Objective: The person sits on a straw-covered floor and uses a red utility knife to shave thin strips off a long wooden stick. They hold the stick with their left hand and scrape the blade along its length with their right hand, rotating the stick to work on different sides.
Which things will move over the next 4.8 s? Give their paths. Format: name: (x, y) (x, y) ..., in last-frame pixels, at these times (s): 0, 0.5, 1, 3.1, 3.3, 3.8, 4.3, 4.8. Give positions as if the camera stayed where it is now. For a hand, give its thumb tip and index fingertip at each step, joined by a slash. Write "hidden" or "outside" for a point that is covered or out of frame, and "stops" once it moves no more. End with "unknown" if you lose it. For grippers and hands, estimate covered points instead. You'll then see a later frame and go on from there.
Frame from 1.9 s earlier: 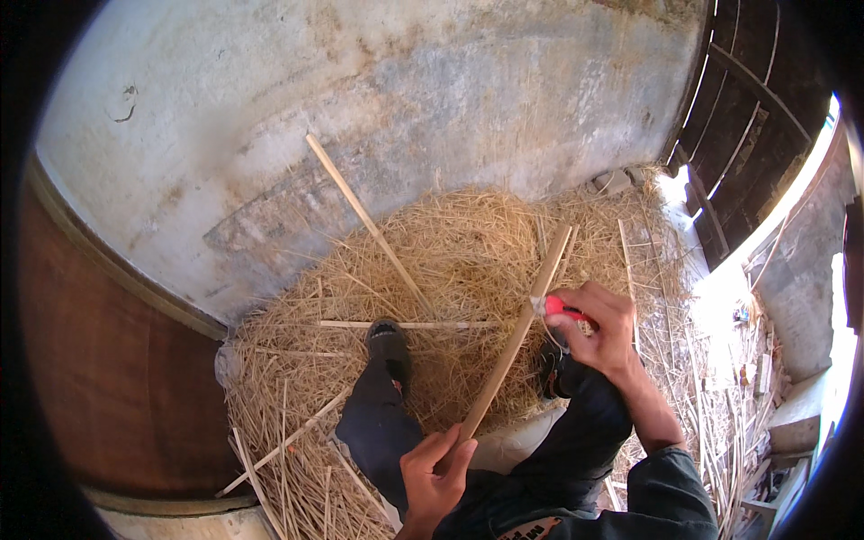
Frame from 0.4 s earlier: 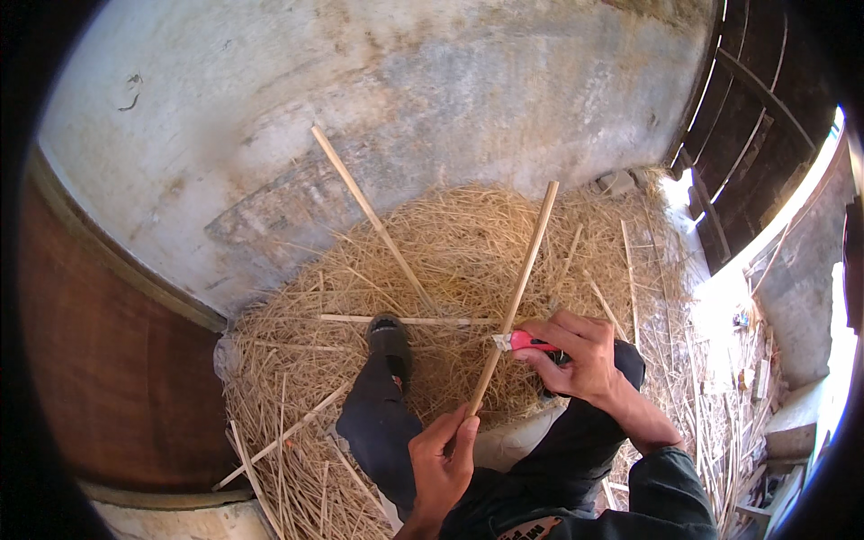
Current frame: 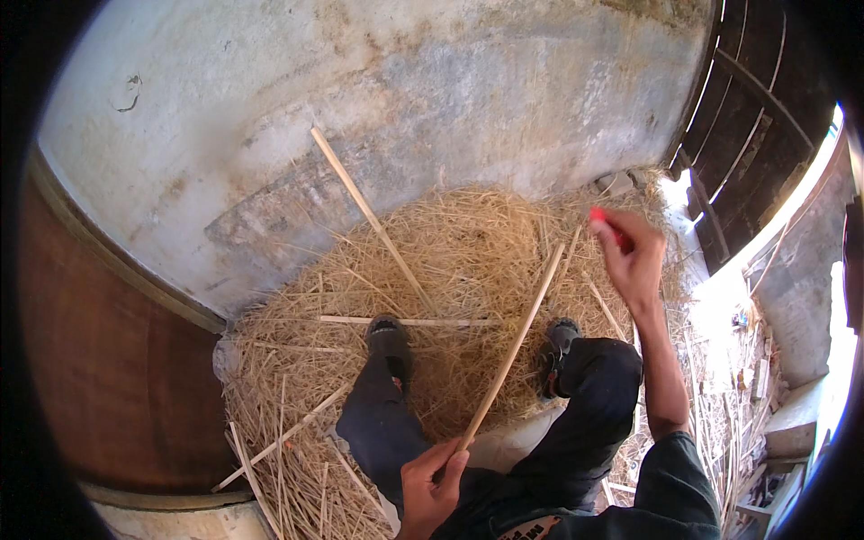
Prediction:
long flat wooden stick: (506, 364) (499, 319) (509, 320) (508, 324) (518, 357) (487, 339) (483, 334) (486, 302)
red utility knife: (607, 227) (541, 333) (516, 367) (517, 367) (586, 281) (590, 264) (552, 337) (553, 311)
left hand: (463, 449)/(465, 436) (464, 413)/(478, 406) (482, 407)/(477, 393) (480, 416)/(468, 402) (476, 444)/(468, 430) (455, 428)/(457, 417) (455, 414)/(480, 412) (467, 398)/(487, 392)
right hand: (590, 229)/(596, 216) (529, 341)/(533, 320) (505, 380)/(510, 355) (512, 371)/(517, 350) (575, 282)/(581, 270) (576, 268)/(586, 246) (554, 343)/(549, 308) (538, 324)/(541, 300)

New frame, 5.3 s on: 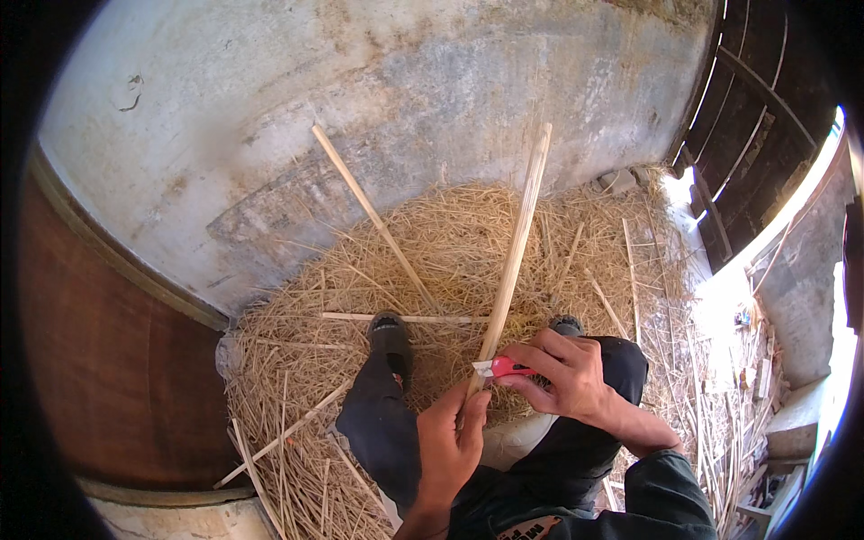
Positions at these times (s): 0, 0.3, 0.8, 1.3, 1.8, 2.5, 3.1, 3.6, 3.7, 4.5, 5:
long flat wooden stick: (504, 297) (504, 300) (505, 304) (515, 317) (510, 344) (500, 335) (515, 319) (511, 325) (509, 326) (508, 360) (472, 341)
red utility knife: (510, 367) (511, 369) (514, 369) (542, 325) (578, 275) (555, 304) (519, 368) (521, 363) (520, 364) (578, 277) (578, 303)
left hand: (484, 390)/(487, 390) (485, 392)/(484, 390) (484, 400)/(486, 392) (487, 412)/(492, 407) (483, 429)/(496, 430) (482, 393)/(500, 389) (495, 389)/(488, 371) (488, 398)/(483, 379) (487, 398)/(481, 379) (478, 430)/(478, 414) (451, 411)/(457, 393)
right hand: (503, 381)/(507, 353) (501, 383)/(508, 354) (505, 381)/(510, 354) (534, 328)/(540, 307) (560, 278)/(561, 257) (531, 319)/(535, 304) (509, 379)/(515, 353) (509, 378)/(520, 349) (509, 378)/(519, 350) (570, 275)/(578, 255) (581, 300)/(589, 296)

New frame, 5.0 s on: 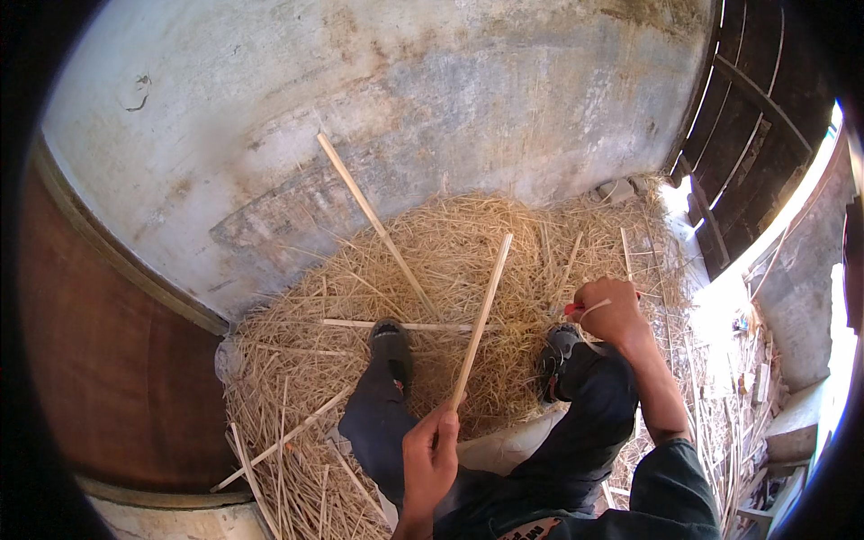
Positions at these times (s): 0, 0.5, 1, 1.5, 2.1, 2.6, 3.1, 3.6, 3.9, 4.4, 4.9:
long flat wooden stick: (474, 346) (495, 326) (504, 328) (502, 331) (498, 357) (485, 359) (495, 344) (499, 338) (500, 337) (497, 351) (464, 358)
red utility knife: (576, 309) (553, 333) (515, 373) (515, 368) (548, 321) (576, 278) (522, 365) (512, 376) (511, 376) (544, 319) (578, 269)
left hand: (453, 413)/(459, 397) (470, 399)/(476, 382) (482, 398)/(481, 384) (479, 407)/(482, 391) (474, 426)/(481, 413) (463, 426)/(468, 414) (475, 414)/(479, 398) (480, 408)/(474, 393) (480, 406)/(474, 391) (474, 420)/(471, 407) (452, 421)/(473, 417)
right hand: (579, 306)/(587, 302) (535, 343)/(540, 321) (504, 387)/(511, 358) (509, 381)/(515, 353) (535, 325)/(544, 305) (565, 283)/(572, 265) (510, 377)/(516, 350) (502, 391)/(508, 362) (504, 388)/(509, 361) (535, 323)/(539, 303) (568, 276)/(576, 258)

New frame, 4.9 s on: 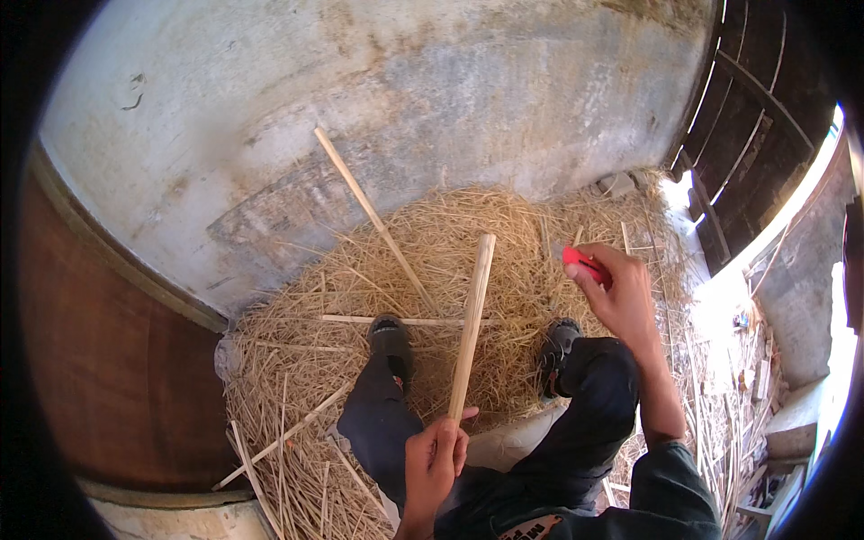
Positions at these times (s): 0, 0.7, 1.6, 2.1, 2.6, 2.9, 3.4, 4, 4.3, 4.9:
long flat wooden stick: (466, 354) (493, 329) (504, 384) (511, 332) (513, 314) (519, 324) (535, 316) (514, 295) (517, 291) (510, 313)
red utility knife: (582, 265) (507, 375) (593, 220) (570, 234) (572, 246) (572, 255) (608, 234) (535, 305) (538, 300) (555, 276)
left hand: (453, 419)/(474, 413) (483, 404)/(485, 398) (478, 447)/(488, 445) (492, 386)/(513, 390) (515, 308)/(536, 312) (512, 315)/(542, 322) (519, 339)/(544, 362) (503, 335)/(502, 343) (505, 333)/(499, 335) (499, 356)/(493, 365)
right hand: (571, 271)/(580, 253) (500, 388)/(506, 359) (578, 224)/(584, 214) (540, 246)/(535, 256) (536, 257)/(538, 265) (537, 269)/(539, 276) (578, 246)/(559, 243) (524, 321)/(534, 289) (525, 315)/(535, 283) (542, 291)/(552, 264)

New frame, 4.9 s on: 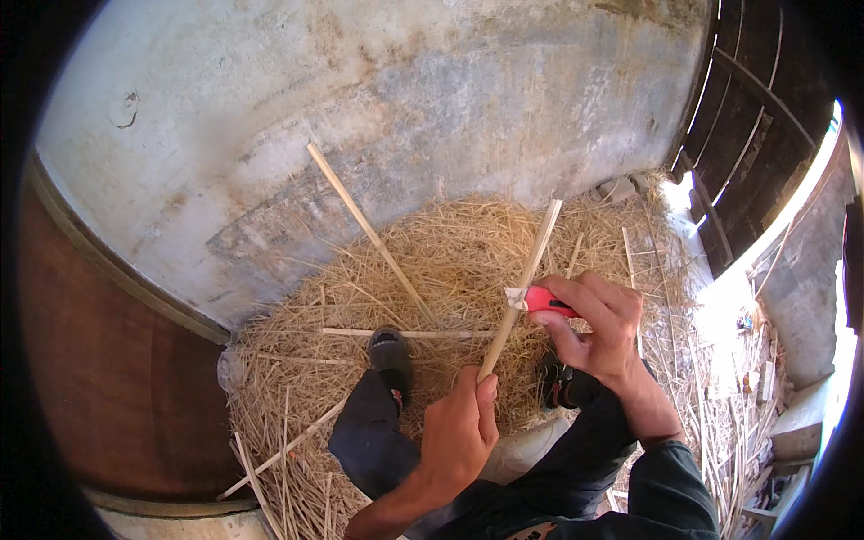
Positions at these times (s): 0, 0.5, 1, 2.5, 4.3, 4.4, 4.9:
long flat wooden stick: (501, 335) (478, 383) (480, 353) (471, 368) (464, 365) (465, 367) (465, 396)
red utility knife: (545, 300) (610, 246) (504, 356) (499, 364) (489, 375) (494, 370) (568, 282)
left hand: (490, 380)/(485, 387) (473, 419)/(470, 430) (479, 395)/(475, 401) (465, 407)/(477, 416) (455, 399)/(471, 415) (457, 402)/(473, 420) (458, 430)/(467, 450)
right hand: (533, 315)/(543, 288) (594, 249)/(599, 233) (496, 372)/(500, 345) (492, 374)/(496, 349) (485, 387)/(484, 360) (489, 381)/(488, 357) (552, 289)/(556, 269)

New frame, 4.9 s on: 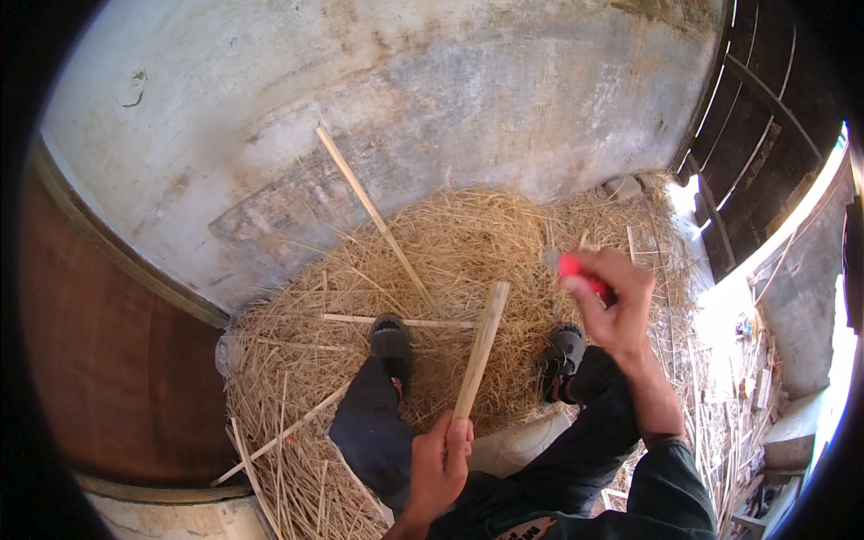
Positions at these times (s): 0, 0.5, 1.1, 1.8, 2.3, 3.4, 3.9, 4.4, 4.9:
long flat wooden stick: (470, 385) (469, 358) (470, 389) (487, 384) (495, 380) (474, 358) (472, 345) (480, 371) (457, 382)
red utility knife: (579, 273) (496, 361) (534, 302) (550, 298) (563, 285) (517, 342) (500, 356) (536, 308) (573, 269)
left hand: (462, 419)/(470, 440) (466, 393)/(473, 405) (464, 422)/(471, 440) (472, 411)/(487, 431) (481, 413)/(489, 418) (469, 392)/(478, 390) (468, 385)/(474, 384) (472, 403)/(480, 408) (448, 416)/(460, 425)
right hand: (563, 279)/(567, 259) (491, 377)/(494, 348) (530, 306)/(535, 283) (519, 313)/(511, 290) (527, 309)/(518, 295) (501, 362)/(507, 328) (494, 371)/(500, 342) (520, 321)/(530, 297) (559, 273)/(564, 254)

